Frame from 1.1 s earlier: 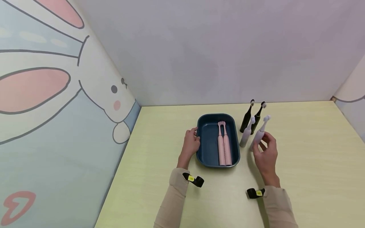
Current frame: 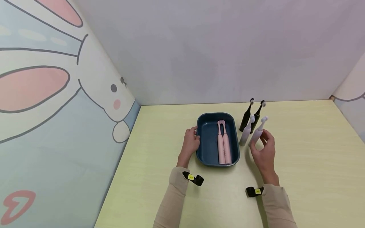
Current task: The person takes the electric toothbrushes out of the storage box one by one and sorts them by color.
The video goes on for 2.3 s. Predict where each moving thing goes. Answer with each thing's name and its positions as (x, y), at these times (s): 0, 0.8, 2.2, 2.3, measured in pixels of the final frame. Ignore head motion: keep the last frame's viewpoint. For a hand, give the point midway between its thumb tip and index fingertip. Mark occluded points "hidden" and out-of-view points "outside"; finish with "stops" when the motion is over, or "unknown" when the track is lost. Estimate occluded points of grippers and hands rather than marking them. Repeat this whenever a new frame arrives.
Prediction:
right hand: (262, 136) (256, 143) (218, 143) (217, 143)

